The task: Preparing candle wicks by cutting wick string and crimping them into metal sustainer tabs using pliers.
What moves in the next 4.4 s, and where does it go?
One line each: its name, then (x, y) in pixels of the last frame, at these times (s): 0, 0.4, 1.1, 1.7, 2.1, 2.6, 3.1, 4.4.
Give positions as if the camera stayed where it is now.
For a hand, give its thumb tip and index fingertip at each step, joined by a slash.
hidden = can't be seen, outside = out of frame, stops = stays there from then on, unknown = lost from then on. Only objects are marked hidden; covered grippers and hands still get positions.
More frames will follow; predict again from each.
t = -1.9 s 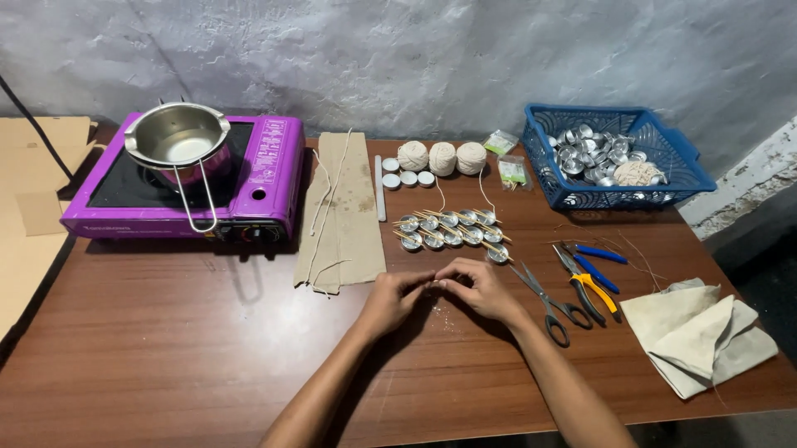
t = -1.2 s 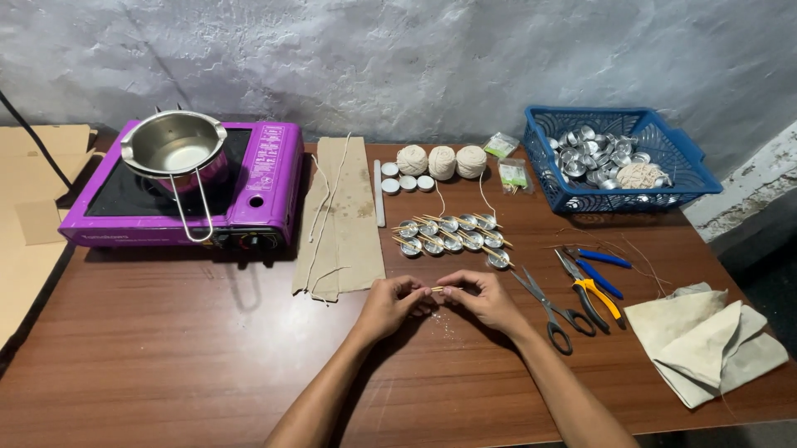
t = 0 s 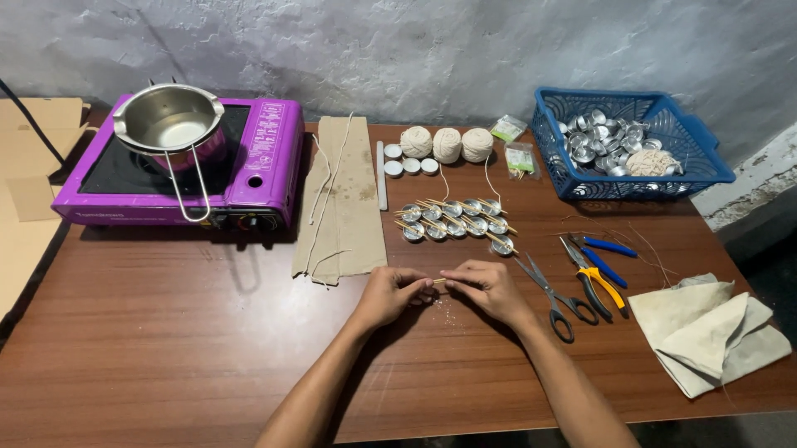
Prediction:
right hand: (447, 284)/(440, 276) (448, 281)/(439, 275) (480, 294)/(483, 283) (471, 283)/(471, 280) (465, 273)/(464, 265) (460, 279)/(465, 273) (459, 280)/(464, 275) (444, 285)/(440, 277)

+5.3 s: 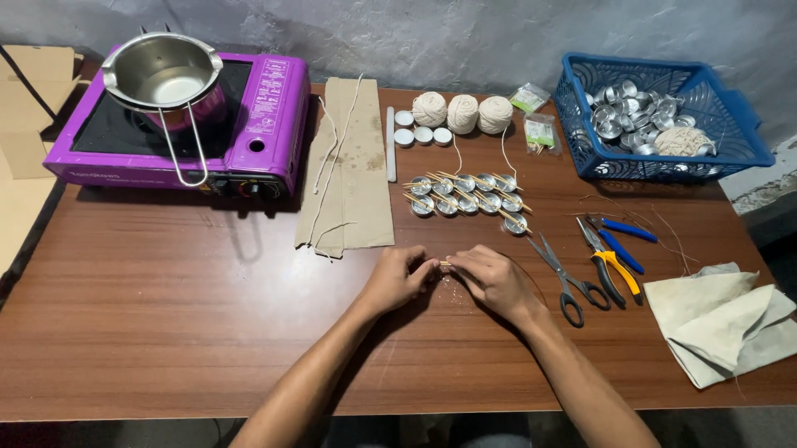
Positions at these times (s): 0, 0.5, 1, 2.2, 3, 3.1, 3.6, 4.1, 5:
short dark thin wire: (537, 285) hidden hidden (529, 276) (532, 281) (531, 279) (522, 268) stops
left hand: (435, 263)/(431, 269) (445, 280)/(445, 277) (440, 265)/(444, 266) (440, 261)/(449, 256) (436, 262)/(446, 262) (435, 267)/(444, 265) (435, 275)/(443, 272) (435, 280)/(439, 282) (439, 274)/(437, 278)
right hand: (455, 266)/(446, 265) (457, 269)/(451, 267) (452, 264)/(446, 249) (444, 260)/(447, 258) (453, 264)/(444, 249) (449, 266)/(443, 258) (448, 272)/(442, 270) stops

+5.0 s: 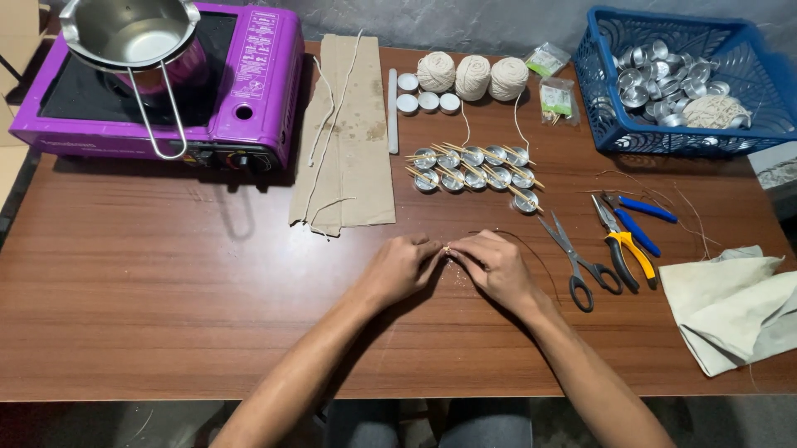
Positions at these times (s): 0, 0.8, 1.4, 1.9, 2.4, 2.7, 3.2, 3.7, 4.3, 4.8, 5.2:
right hand: (453, 253)/(447, 249) (452, 257)/(448, 242) (447, 255)/(442, 245) (448, 254)/(445, 245) (447, 256)/(445, 247) (449, 254)/(447, 247) (452, 252)/(445, 248) (452, 255)/(446, 251) (453, 252)/(446, 248) (453, 252)/(449, 249) (472, 247)/(468, 228)

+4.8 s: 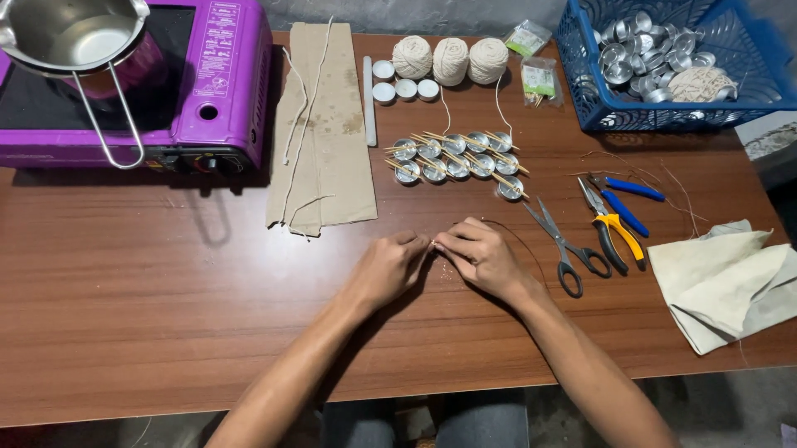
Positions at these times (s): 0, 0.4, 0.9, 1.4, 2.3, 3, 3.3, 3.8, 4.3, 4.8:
pair of wooden toothpicks: (432, 243) (438, 244) (442, 241) (443, 239) (448, 245) (443, 254) (446, 256) (448, 257) stops
long pale thin wire: hidden hidden (666, 170) (671, 181) (484, 371) (485, 350) (473, 352) (472, 351) (465, 345) (472, 345)
left hand: (427, 255)/(428, 259) (427, 255)/(430, 260) (429, 254)/(428, 258) (430, 250)/(429, 256) (432, 257)/(431, 256) (431, 263)/(440, 254) (433, 262)/(444, 253) (434, 267)/(443, 261) stops
right hand: (438, 246)/(433, 243) (457, 239)/(451, 220) (582, 182)/(582, 174) (625, 136)/(621, 133) (466, 256)/(466, 245) (447, 263)/(442, 249) (447, 264)/(444, 248) (448, 270)/(448, 251) (445, 266)/(447, 252) (453, 266)/(448, 253)

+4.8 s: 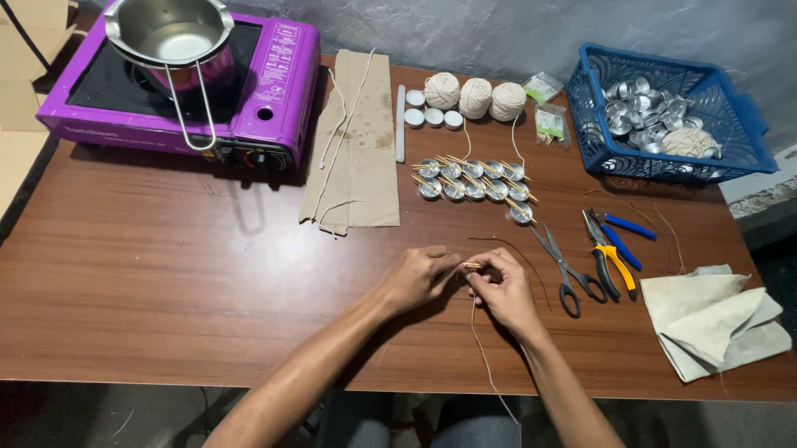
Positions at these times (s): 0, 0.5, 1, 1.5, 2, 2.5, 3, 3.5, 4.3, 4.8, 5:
long pale thin wire: (481, 350) (518, 348) (531, 345) (525, 339) (538, 337) (532, 340) (547, 334) (529, 340) (518, 345) (513, 346) (520, 338)

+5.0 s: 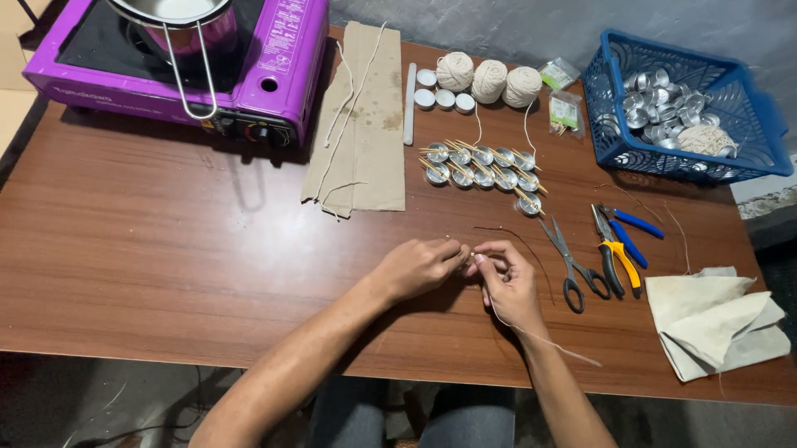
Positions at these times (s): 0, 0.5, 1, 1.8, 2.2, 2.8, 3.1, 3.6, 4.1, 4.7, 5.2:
pair of wooden toothpicks: (473, 254) (468, 256) (468, 259) (469, 250) (471, 250) (470, 249) (469, 249) (474, 247) (473, 245) (476, 246) (480, 275)
long pale thin wire: (523, 331) (503, 340) (526, 348) (514, 337) (518, 336) (523, 331) (493, 339) (484, 338) (477, 336) (491, 336) (525, 344)
left hand: (456, 259)/(463, 256) (455, 259)/(461, 257) (451, 264)/(463, 262) (462, 260)/(464, 260) (468, 253)/(474, 254) (468, 252)/(474, 249) (466, 252)/(474, 250) (467, 251)/(474, 249) (465, 251)/(471, 252) (469, 246)/(474, 254) (471, 273)/(474, 284)
right hand: (480, 257)/(476, 248) (473, 262)/(470, 253) (471, 261)/(468, 254) (474, 255)/(469, 244) (474, 255)/(474, 241) (470, 254)/(473, 244) (471, 253)/(469, 248) (473, 252)/(472, 254) (469, 259)/(467, 262) (471, 263)/(471, 258) (477, 272)/(474, 269)

